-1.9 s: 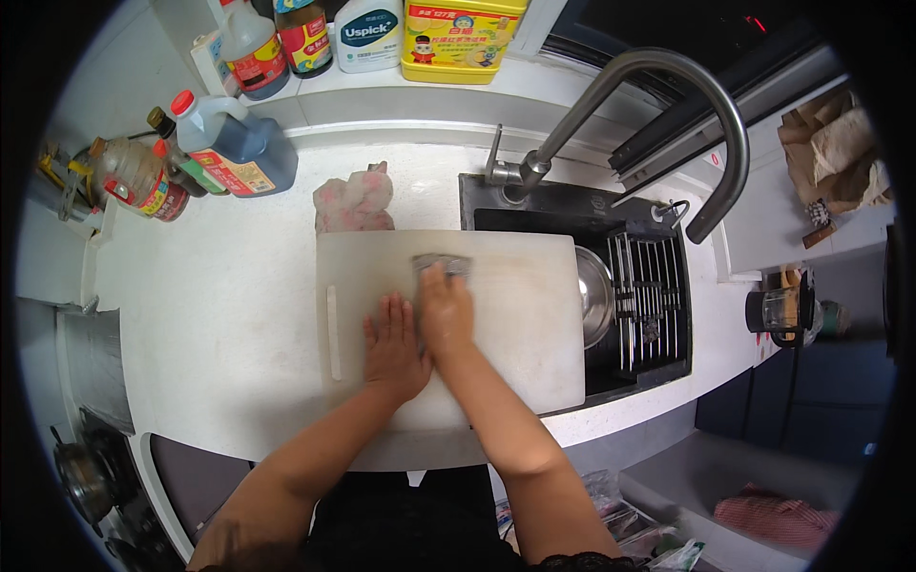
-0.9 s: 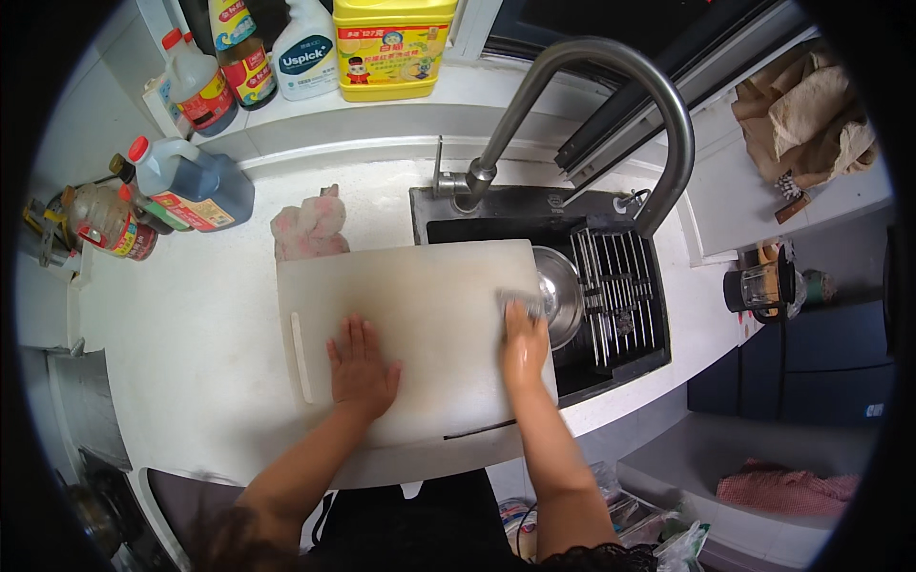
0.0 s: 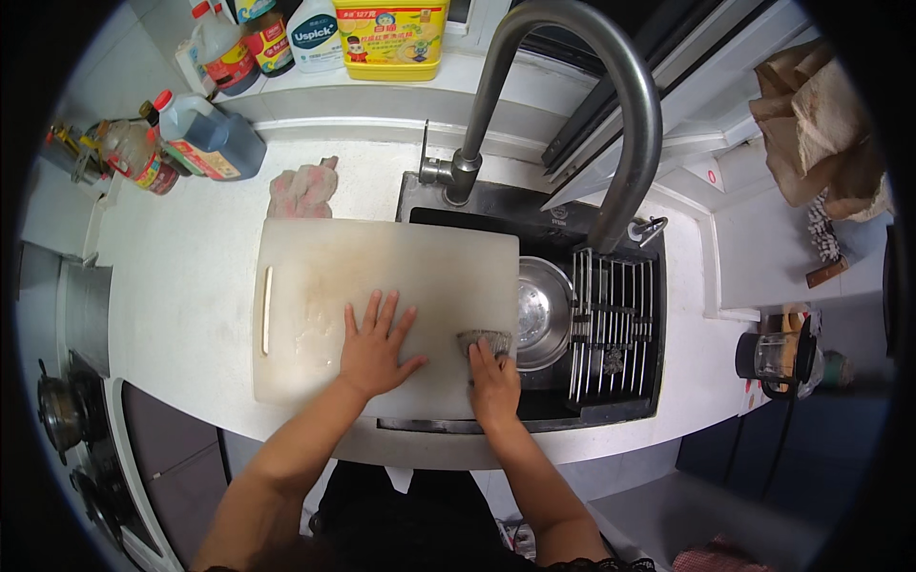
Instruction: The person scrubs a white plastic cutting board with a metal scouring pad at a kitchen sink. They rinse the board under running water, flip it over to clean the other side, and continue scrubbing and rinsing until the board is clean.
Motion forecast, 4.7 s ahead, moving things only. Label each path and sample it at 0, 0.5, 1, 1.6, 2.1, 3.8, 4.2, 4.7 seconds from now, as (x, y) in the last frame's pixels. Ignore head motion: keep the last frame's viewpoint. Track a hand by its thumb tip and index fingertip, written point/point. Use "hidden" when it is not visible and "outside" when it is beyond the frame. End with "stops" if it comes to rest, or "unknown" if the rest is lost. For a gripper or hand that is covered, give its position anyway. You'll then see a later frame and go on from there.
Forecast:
gray metal scouring pad: (484, 346) (504, 352) (516, 330) (524, 288) (521, 320) (440, 379) (364, 337) (346, 308)
left hand: (421, 359)/(411, 309) (415, 360)/(406, 308) (415, 359)/(407, 306) (415, 359)/(408, 306) (415, 357)/(406, 305) (368, 373)/(368, 319) (324, 369)/(320, 315) (326, 369)/(318, 310)
right hand: (482, 367)/(474, 340) (503, 369)/(498, 343) (512, 351)/(507, 324) (516, 323)/(514, 295) (514, 344)/(514, 319) (432, 400)/(435, 375) (360, 345)/(371, 339) (355, 324)/(352, 307)

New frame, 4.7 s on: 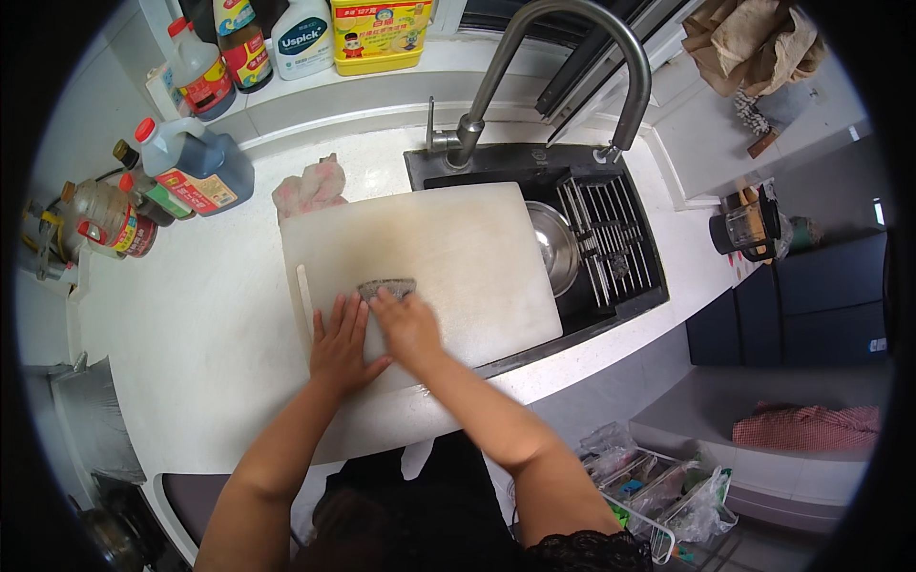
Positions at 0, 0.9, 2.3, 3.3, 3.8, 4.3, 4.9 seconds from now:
gray metal scouring pad: (386, 293) (362, 265) (328, 219) (398, 313) (404, 319) (401, 309) (393, 338)
left hand: (387, 359)/(360, 305) (394, 359)/(365, 307) (396, 358)/(366, 307) (392, 358)/(364, 306) (381, 353)/(354, 308) (372, 351)/(354, 312) (363, 350)/(352, 315)
right hand: (400, 305)/(392, 290) (378, 271)/(368, 260) (333, 225)/(333, 220) (393, 334)/(388, 315) (402, 346)/(390, 313) (393, 338)/(386, 306) (387, 362)/(376, 331)

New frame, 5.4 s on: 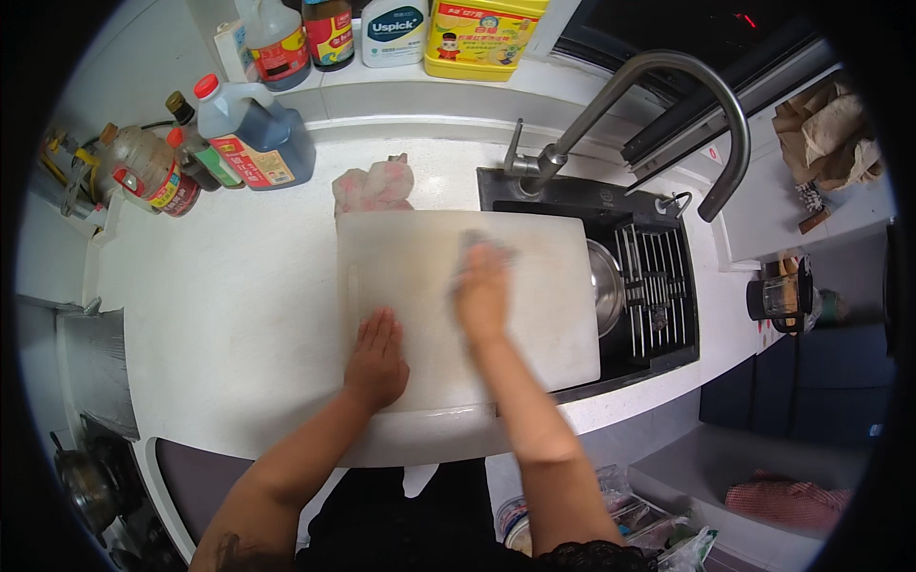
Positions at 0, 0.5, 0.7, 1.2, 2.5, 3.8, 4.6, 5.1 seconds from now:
gray metal scouring pad: (485, 252) (463, 244) (475, 242) (476, 316) (486, 333) (527, 205) (569, 1) (545, 223)
left hand: (395, 357)/(394, 322) (395, 355)/(396, 323) (388, 357)/(391, 324) (387, 359)/(389, 324) (391, 352)/(396, 321) (417, 237)/(424, 194) outside (408, 258)/(422, 207)
right hand: (464, 279)/(474, 254) (451, 268)/(457, 245) (480, 266)/(476, 242) (481, 338)/(476, 309) (480, 363)/(482, 338) (559, 201)/(528, 181) (601, 10)/outside (606, 236)/(556, 200)

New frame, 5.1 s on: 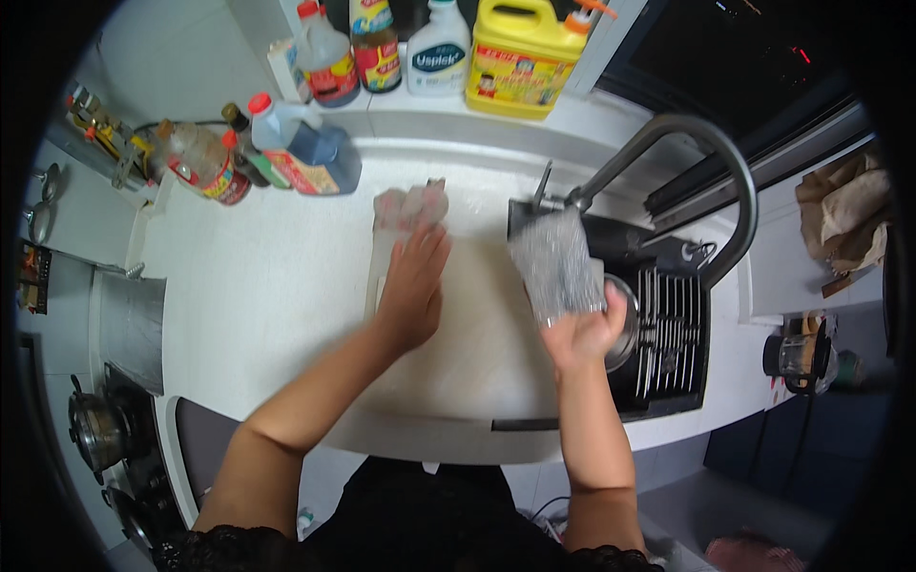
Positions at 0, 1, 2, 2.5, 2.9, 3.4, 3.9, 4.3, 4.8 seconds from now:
gray metal scouring pad: (557, 267) (558, 332) (531, 309) (452, 334) (440, 271) (432, 257) (421, 253) (430, 308) (539, 351)
left hand: (432, 282)/(447, 241) (407, 356)/(409, 332) (408, 357)/(411, 335) (398, 357)/(397, 333) (397, 355)/(398, 333) (397, 355)/(399, 333) (397, 356)/(395, 331) (398, 384)/(388, 352) (394, 397)/(382, 357)
right hand: (610, 288)/(572, 247) (530, 342)/(535, 326) (519, 323)/(526, 312) (451, 350)/(449, 340) (431, 301)/(429, 279) (418, 290)/(418, 262) (407, 289)/(408, 260) (413, 337)/(416, 305) (509, 367)/(532, 342)

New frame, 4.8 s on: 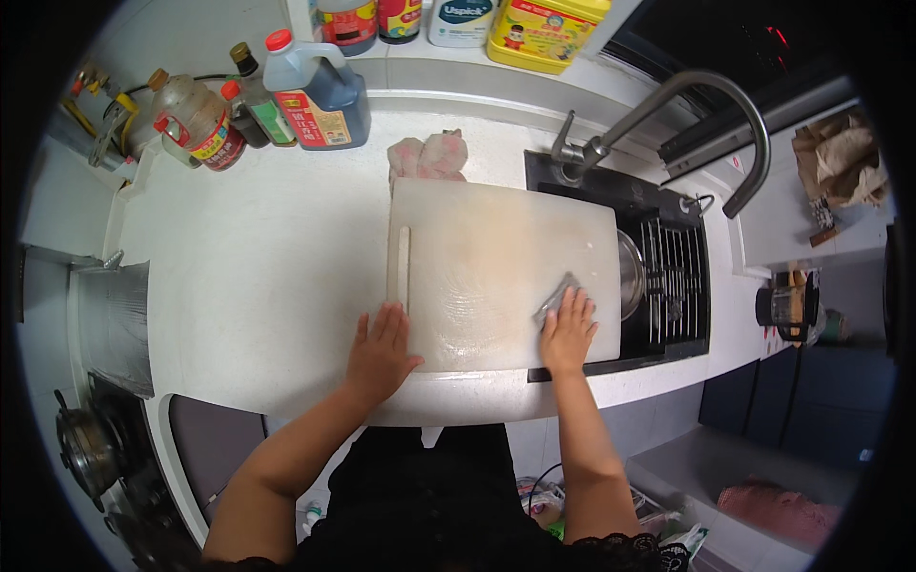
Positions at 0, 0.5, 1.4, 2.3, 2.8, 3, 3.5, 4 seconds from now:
gray metal scouring pad: (560, 299) (565, 334) (480, 321) (518, 294) (533, 245) (490, 264) (446, 263) (426, 249)
right hand: (531, 318)/(552, 291) (542, 353)/(566, 332) (473, 337)/(480, 318) (527, 294)/(520, 307) (542, 242)/(540, 261) (499, 262)/(508, 267) (462, 260)/(466, 247) (439, 243)/(442, 241)

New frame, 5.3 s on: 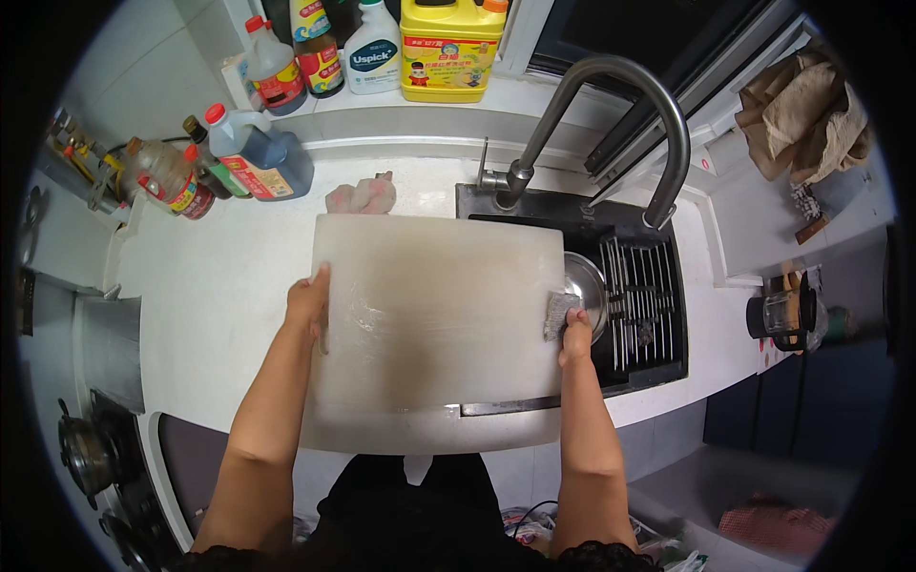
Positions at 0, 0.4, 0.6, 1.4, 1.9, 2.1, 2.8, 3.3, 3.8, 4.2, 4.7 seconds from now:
white plastic cutting board: (438, 313) (425, 281) (420, 293) (468, 311) (481, 304) (488, 310) (484, 320) (465, 323) (459, 322) (442, 317) (469, 322)
gray metal scouring pad: (563, 313) (575, 298) (607, 286) (455, 256) (480, 249) (446, 253) (399, 263) (520, 321) (666, 329) (636, 326) (674, 299)
left hand: (326, 262)/(327, 283) (271, 246)/(279, 282) (267, 266)/(281, 303) (340, 262)/(344, 275) (361, 256)/(359, 271) (366, 261)/(362, 277) (320, 236)/(332, 260) (267, 253)/(300, 265) (248, 265)/(285, 276) (240, 261)/(277, 271) (224, 257)/(259, 255)
right hand: (570, 309)/(566, 305) (588, 288)/(583, 278) (618, 290)/(616, 276) (482, 248)/(469, 223) (516, 243)/(507, 216) (489, 246)/(478, 220) (438, 257)/(405, 216) (529, 316)/(532, 293) (677, 324)/(676, 314) (659, 322)/(661, 310) (687, 296)/(680, 270)

